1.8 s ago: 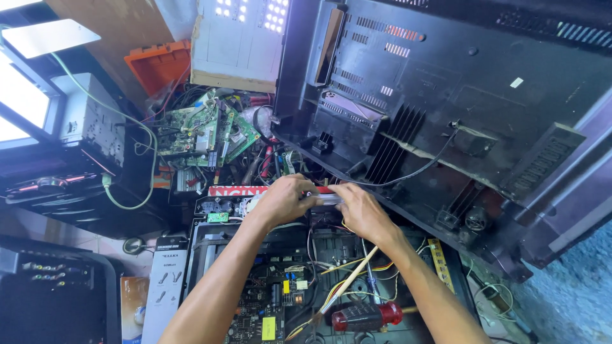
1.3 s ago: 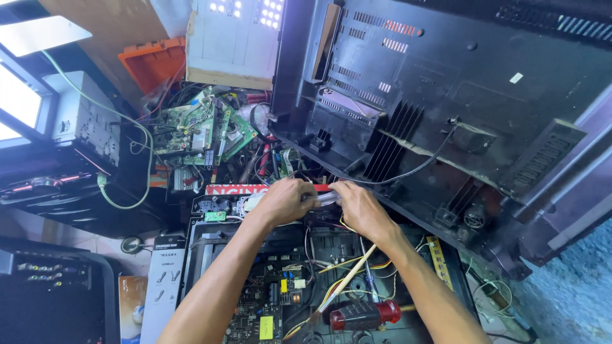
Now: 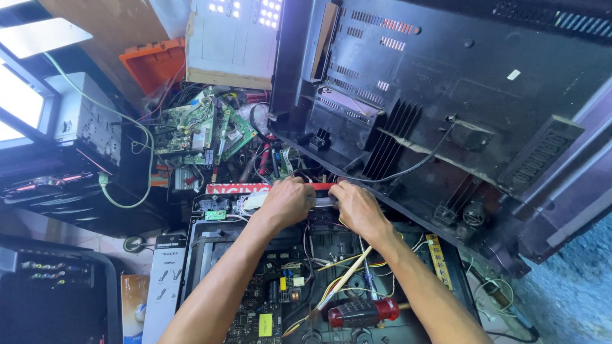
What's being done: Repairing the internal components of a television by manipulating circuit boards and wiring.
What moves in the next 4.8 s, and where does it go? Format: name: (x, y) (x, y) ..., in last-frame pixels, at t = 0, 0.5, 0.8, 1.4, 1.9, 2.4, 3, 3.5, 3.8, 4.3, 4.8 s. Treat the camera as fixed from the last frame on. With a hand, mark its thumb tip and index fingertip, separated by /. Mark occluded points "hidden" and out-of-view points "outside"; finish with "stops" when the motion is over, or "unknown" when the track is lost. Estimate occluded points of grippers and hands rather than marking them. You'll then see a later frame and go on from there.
grey plastic bracket: (321, 202) (322, 198) (322, 194) (310, 189) (318, 193) (318, 194) (323, 199) (323, 202) (323, 207) stops
left hand: (312, 201)/(313, 199) (308, 200)/(310, 195) (307, 201)/(306, 195) (295, 189)/(295, 187) (294, 191)/(302, 186) (306, 190)/(305, 191) (312, 201)/(311, 199) (316, 205)/(318, 198) (305, 209)/(311, 206) (306, 210)/(309, 208) (305, 214)/(310, 207)
right hand: (337, 203)/(334, 199) (340, 200)/(329, 187) (343, 199)/(330, 183) (345, 209)/(331, 204) (341, 219)/(323, 208) (339, 212)/(332, 210) (338, 205)/(329, 189) (347, 206)/(332, 197) (346, 207)/(334, 204) (339, 204)/(335, 209) (340, 205)/(335, 208)

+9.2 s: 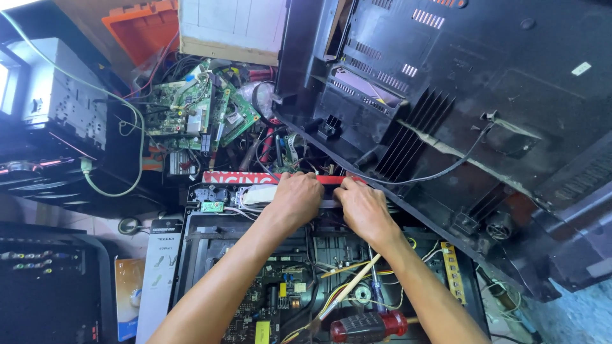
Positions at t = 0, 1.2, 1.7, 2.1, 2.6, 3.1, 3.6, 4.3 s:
left hand: (313, 196)/(314, 199) (313, 193)/(314, 196) (313, 190)/(313, 190) (310, 192)/(312, 192) (310, 197)/(309, 197) (309, 195)/(308, 195) (304, 185)/(309, 188) (299, 191)/(300, 197)

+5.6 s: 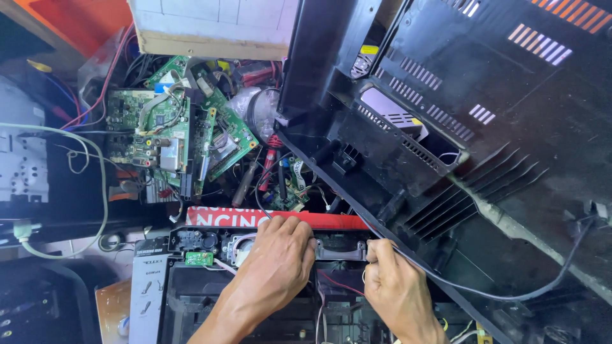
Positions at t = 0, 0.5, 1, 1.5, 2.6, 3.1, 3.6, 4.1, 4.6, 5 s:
grey plastic bracket: (340, 251) (339, 252) (342, 254) (341, 255) (338, 254) (339, 258) (348, 270) (350, 311) stops
left hand: (315, 241)/(306, 250) (306, 249)/(308, 246) (316, 246)/(313, 243) (346, 290)/(309, 256) (340, 292)/(319, 267) (345, 293)/(319, 267) (342, 265)/(322, 260) (350, 263)/(338, 259) (334, 254)/(329, 252) (335, 255)/(330, 254)
right hand: (388, 260)/(372, 255) (409, 251)/(392, 227) (407, 252)/(392, 227) (360, 265)/(360, 242) (360, 259)/(352, 247) (360, 256)/(354, 250) (367, 265)/(357, 259) (399, 304)/(387, 300) outside outside

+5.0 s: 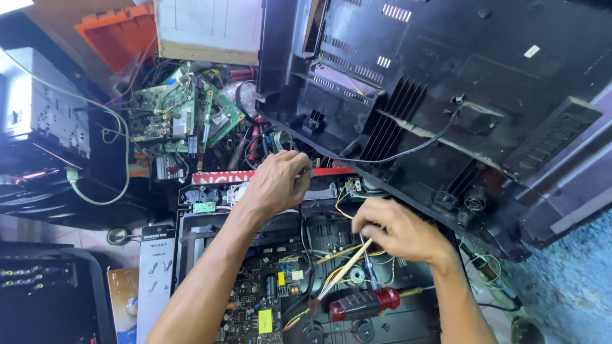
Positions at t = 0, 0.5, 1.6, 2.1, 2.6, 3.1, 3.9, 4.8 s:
small narrow green circuit board: hidden hidden (351, 198) (342, 189) (326, 164) (325, 167) (325, 169) (326, 173)
left hand: (310, 176)/(306, 175) (308, 177)/(305, 177) (334, 207)/(328, 198) (324, 191)/(326, 189) (311, 167)/(313, 164) (308, 165)/(312, 164) (305, 167)/(311, 172) (305, 169)/(311, 181)
right hand: (359, 233)/(359, 237) (351, 250)/(354, 246) (370, 189)/(363, 187) (384, 182)/(373, 180) (391, 180)/(380, 177) (372, 186)/(368, 181) (362, 191)/(360, 174) (337, 181)/(342, 166)

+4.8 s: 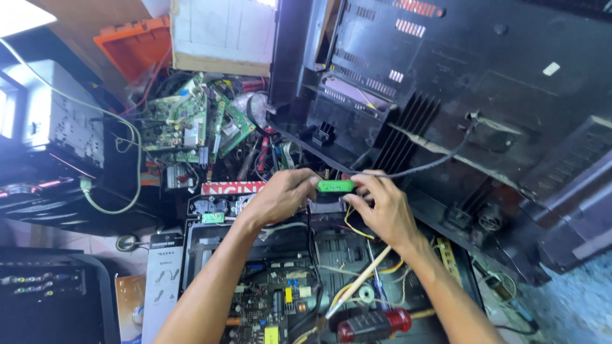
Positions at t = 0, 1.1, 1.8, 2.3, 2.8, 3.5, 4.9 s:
small narrow green circuit board: (335, 185) (342, 184) (336, 188) (336, 187) (338, 187) (343, 190) (347, 189)
left hand: (314, 181)/(320, 193) (310, 188)/(317, 177) (303, 175)/(312, 173) (308, 188)/(310, 177) (313, 183)/(316, 177) (315, 186)/(316, 191) (317, 188)/(324, 193)
right hand: (347, 194)/(351, 178) (352, 192)/(354, 178) (348, 195)/(347, 184) (349, 194)/(349, 182) (348, 194)/(347, 182) (351, 195)/(364, 182) (358, 191)/(375, 182)

